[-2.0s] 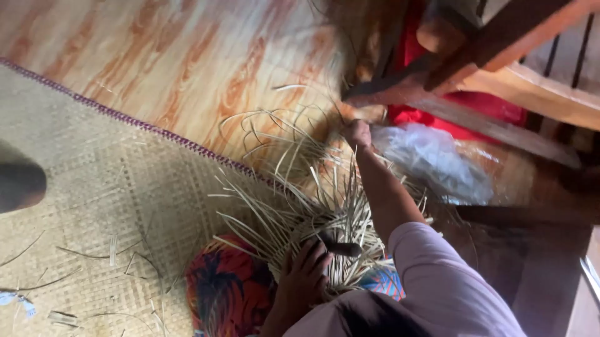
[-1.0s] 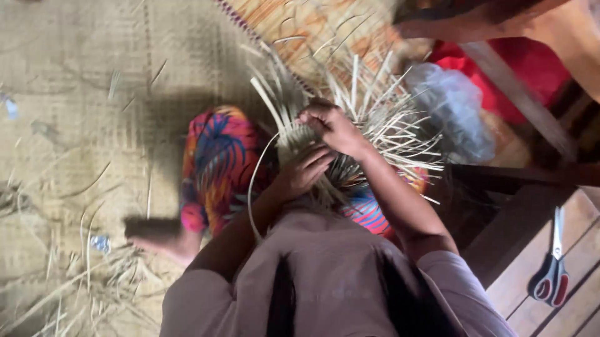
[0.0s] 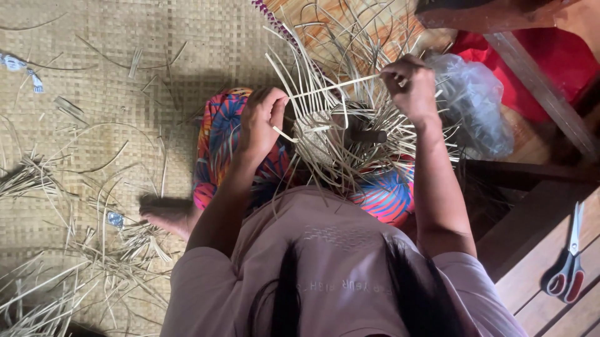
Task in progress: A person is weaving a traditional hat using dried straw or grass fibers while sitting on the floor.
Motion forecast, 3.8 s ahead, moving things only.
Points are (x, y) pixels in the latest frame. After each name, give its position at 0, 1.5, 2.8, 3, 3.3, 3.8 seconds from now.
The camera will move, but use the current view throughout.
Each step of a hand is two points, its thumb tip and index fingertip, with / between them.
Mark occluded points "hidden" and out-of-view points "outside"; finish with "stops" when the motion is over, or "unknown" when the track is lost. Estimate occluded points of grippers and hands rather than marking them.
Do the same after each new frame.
partly woven straw hat on wooden mold: (342, 136) (332, 131) (331, 126) stops
single dried straw strand: (333, 86) (312, 101) hidden hidden hidden hidden
left hand: (282, 102)/(284, 101) (295, 108)/(289, 110) (282, 115)/(285, 110) (284, 113)/(289, 108) stops
right hand: (386, 75)/(380, 72) (323, 110)/(324, 104) (324, 100)/(322, 94) stops

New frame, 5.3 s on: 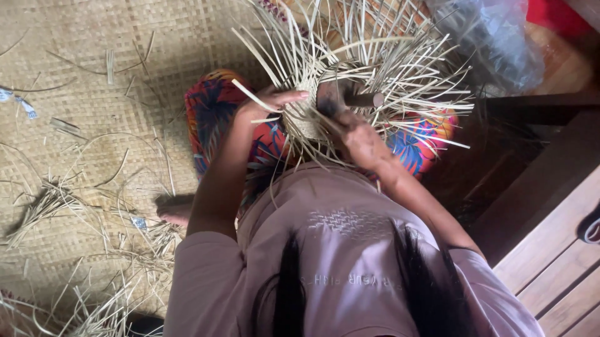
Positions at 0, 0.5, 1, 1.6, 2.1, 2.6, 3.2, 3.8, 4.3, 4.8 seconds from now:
left hand: (299, 96)/(305, 97) (298, 97)/(307, 99) (299, 97)/(303, 97) (282, 97)/(283, 97) (287, 89)/(283, 94) (299, 95)/(288, 95) (288, 93)/(280, 92) (289, 93)/(281, 88) (219, 130)/(219, 125) (266, 94)/(270, 93)
right hand: (336, 137)/(330, 128) (325, 145)/(317, 117) (321, 148)/(313, 120) (326, 85)/(312, 54) (312, 84)/(306, 67) (315, 92)/(310, 81) (304, 98)/(299, 90) (301, 100)/(299, 99) (298, 94)/(304, 92) (299, 92)/(304, 90)

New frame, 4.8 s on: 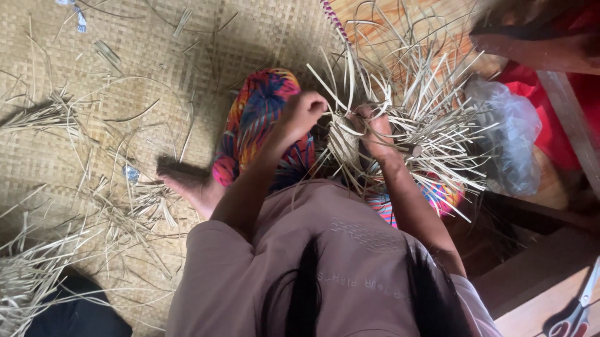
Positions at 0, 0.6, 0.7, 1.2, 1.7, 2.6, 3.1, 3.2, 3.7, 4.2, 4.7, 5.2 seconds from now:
left hand: (322, 106)/(327, 107) (338, 111)/(337, 109) (337, 110)/(339, 108) (336, 114)/(338, 109) (337, 119)/(341, 112) (339, 118)/(337, 108) (340, 115)/(337, 111) (341, 115)/(336, 112) (336, 116)/(335, 119) (345, 115)/(340, 116) (340, 110)/(344, 108) (346, 111)/(347, 116)
right hand: (350, 117)/(354, 118) (348, 114)/(351, 113) (350, 114)/(352, 113) (347, 119)/(348, 103) (349, 118)/(350, 115) (351, 115)/(358, 113) (343, 114)/(353, 109) (348, 117)/(354, 110) (346, 106)/(350, 104) (343, 114)/(351, 108) (349, 113)/(353, 107) (356, 113)/(356, 110)

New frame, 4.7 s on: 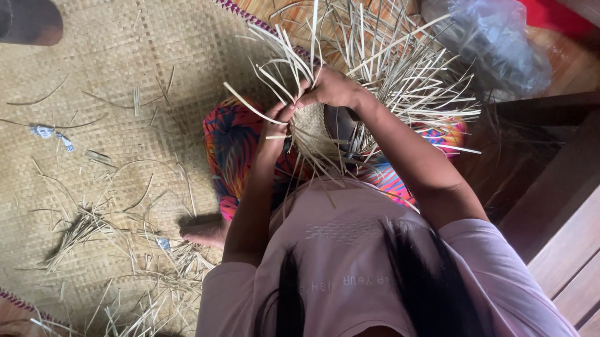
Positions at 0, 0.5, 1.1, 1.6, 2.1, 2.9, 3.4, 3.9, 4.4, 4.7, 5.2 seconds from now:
left hand: (295, 108)/(298, 103) (297, 107)/(302, 110) (302, 113)/(302, 112) (302, 109)/(304, 107) (299, 103)/(302, 109) (305, 102)/(302, 110) (302, 102)/(305, 109) (314, 104)/(314, 103) (311, 103)/(310, 113) (303, 97)/(305, 106) (305, 103)/(308, 107)
right hand: (298, 108)/(299, 101) (302, 105)/(301, 103) (300, 99)/(299, 93) (303, 103)/(305, 101) (302, 107)/(303, 97) (309, 110)/(310, 103) (302, 96)/(310, 95) (303, 103)/(312, 99) (299, 104)/(310, 97) (310, 101)/(316, 103) (313, 96)/(322, 99)

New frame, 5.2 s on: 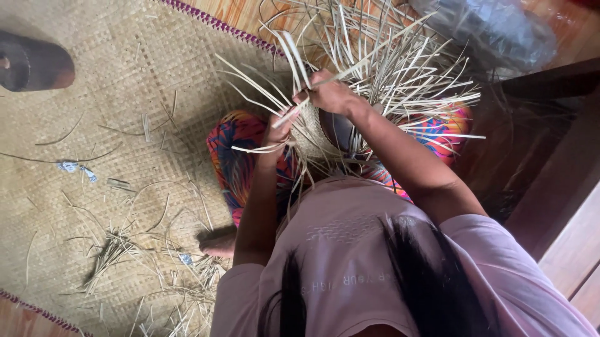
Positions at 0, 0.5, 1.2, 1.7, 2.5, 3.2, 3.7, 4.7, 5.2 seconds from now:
left hand: (296, 110)/(299, 113) (302, 111)/(300, 113) (298, 104)/(300, 103) (301, 108)/(303, 112) (299, 104)/(304, 102) stops
right hand: (302, 102)/(312, 104) (299, 103)/(308, 99) (308, 112)/(310, 107) (303, 101)/(308, 95) (300, 113)/(300, 102) (302, 108)/(301, 102) (309, 72)/(311, 71) (321, 88)/(319, 81) (319, 90)/(315, 95)

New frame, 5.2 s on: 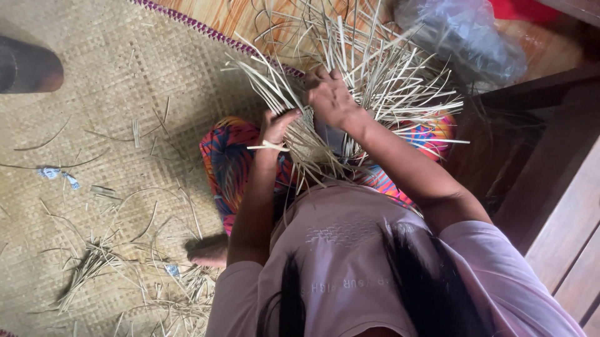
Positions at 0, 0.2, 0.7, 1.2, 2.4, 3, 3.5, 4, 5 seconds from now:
partly woven straw hat on wooden mold: (323, 133) (322, 135) (322, 131) (323, 128) (325, 130) (330, 132) (335, 130) (329, 129) (320, 86)
left hand: (303, 112)/(298, 112) (297, 117)/(295, 111) (296, 112)/(297, 109) (299, 102)/(302, 111) (309, 107)/(304, 114) (307, 103)/(303, 114) (309, 105)/(304, 118) (315, 106)/(303, 107) (285, 81)/(283, 89)
right hand: (316, 99)/(312, 103) (312, 98)/(316, 110) (325, 80)/(331, 95) (321, 151)/(325, 158) (335, 150)/(319, 149) (320, 124)/(324, 126) (370, 168)/(366, 165) (332, 98)/(327, 92) outside

